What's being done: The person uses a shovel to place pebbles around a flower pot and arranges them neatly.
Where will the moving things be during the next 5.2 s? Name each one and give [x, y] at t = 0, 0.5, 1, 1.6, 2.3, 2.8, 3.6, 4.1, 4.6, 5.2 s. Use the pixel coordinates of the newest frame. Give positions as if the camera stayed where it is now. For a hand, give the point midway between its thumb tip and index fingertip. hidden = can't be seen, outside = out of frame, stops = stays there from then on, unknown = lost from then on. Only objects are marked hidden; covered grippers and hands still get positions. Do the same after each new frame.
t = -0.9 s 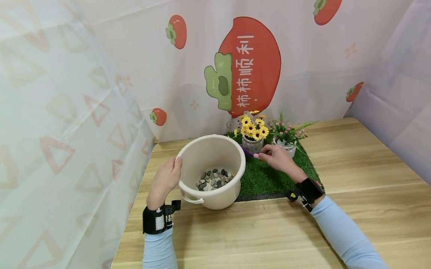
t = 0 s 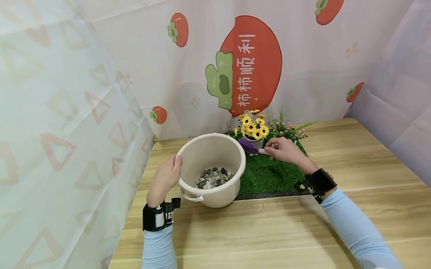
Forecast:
purple toy shovel with pink handle: [255, 149] [259, 150] [262, 152] [268, 151] [268, 144] [266, 139] [263, 136] [257, 133] [251, 133] [245, 136]
right hand: [263, 150] [269, 150] [271, 152] [278, 153] [282, 146] [284, 141] [277, 138] [272, 136] [267, 135] [259, 137]

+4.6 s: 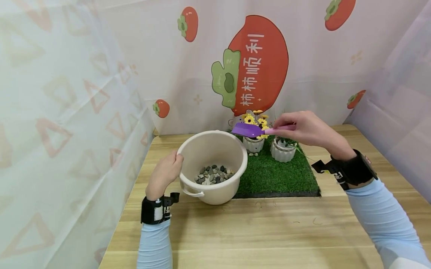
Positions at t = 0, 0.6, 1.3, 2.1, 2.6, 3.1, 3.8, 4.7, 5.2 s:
purple toy shovel with pink handle: [255, 132] [249, 134] [240, 138] [234, 145] [232, 148] [230, 154] [228, 157] [228, 162] [225, 162]
right hand: [271, 134] [263, 136] [251, 139] [244, 141] [236, 145] [233, 149] [224, 156] [222, 151] [220, 151]

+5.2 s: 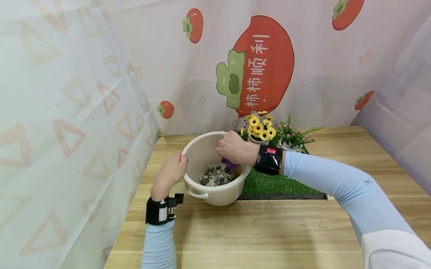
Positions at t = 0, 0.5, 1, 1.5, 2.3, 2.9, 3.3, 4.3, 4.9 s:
purple toy shovel with pink handle: [230, 163] [230, 161] [229, 163] [230, 160] [225, 167] [216, 170] [216, 171] [213, 174] [213, 165]
scoopful of pebbles: hidden hidden hidden hidden hidden hidden hidden [201, 181] [197, 173]
right hand: [224, 152] [224, 150] [221, 152] [222, 148] [225, 154] [218, 164] [220, 167] [220, 169] [223, 162]

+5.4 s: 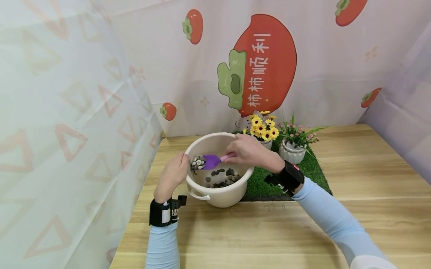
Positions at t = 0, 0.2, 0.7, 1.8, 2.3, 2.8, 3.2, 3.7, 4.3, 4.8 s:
purple toy shovel with pink handle: [215, 161] [216, 158] [219, 156] [231, 151] [240, 146] [251, 143] [259, 141] [270, 140] [277, 147] [281, 152]
scoopful of pebbles: [197, 162] [198, 159] [202, 156] [214, 151] [222, 145] [231, 142] [240, 140] [250, 138] [259, 143] [266, 149]
left hand: [184, 154] [184, 155] [180, 152] [174, 150] [181, 151] [182, 152] stops
right hand: [223, 161] [225, 160] [229, 158] [241, 154] [253, 151] [264, 148] [271, 146] [281, 146] [288, 153] [290, 159]

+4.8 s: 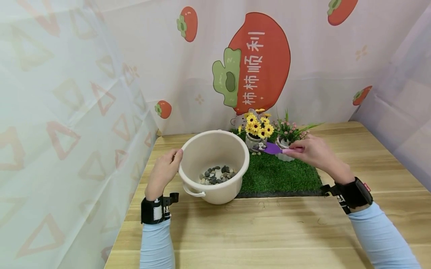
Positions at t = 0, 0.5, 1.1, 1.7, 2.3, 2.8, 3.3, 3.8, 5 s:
purple toy shovel with pink handle: [275, 149] [278, 153] [279, 153] [277, 152] [281, 148] [282, 150] [281, 147] [280, 150] [274, 138]
right hand: [285, 156] [284, 157] [286, 156] [286, 154] [290, 150] [290, 148] [289, 147] [290, 148] [288, 138]

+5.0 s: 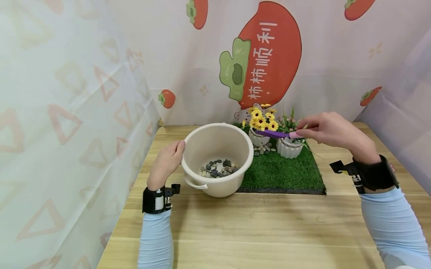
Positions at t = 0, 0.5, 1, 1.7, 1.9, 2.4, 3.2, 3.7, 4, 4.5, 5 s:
purple toy shovel with pink handle: [279, 134] [278, 131] [271, 130] [261, 133] [260, 133] [253, 135] [237, 141] [236, 141] [235, 143] [232, 146] [231, 150]
right hand: [295, 135] [294, 131] [287, 132] [277, 134] [274, 135] [267, 137] [249, 141] [246, 141] [244, 142] [238, 143] [237, 145]

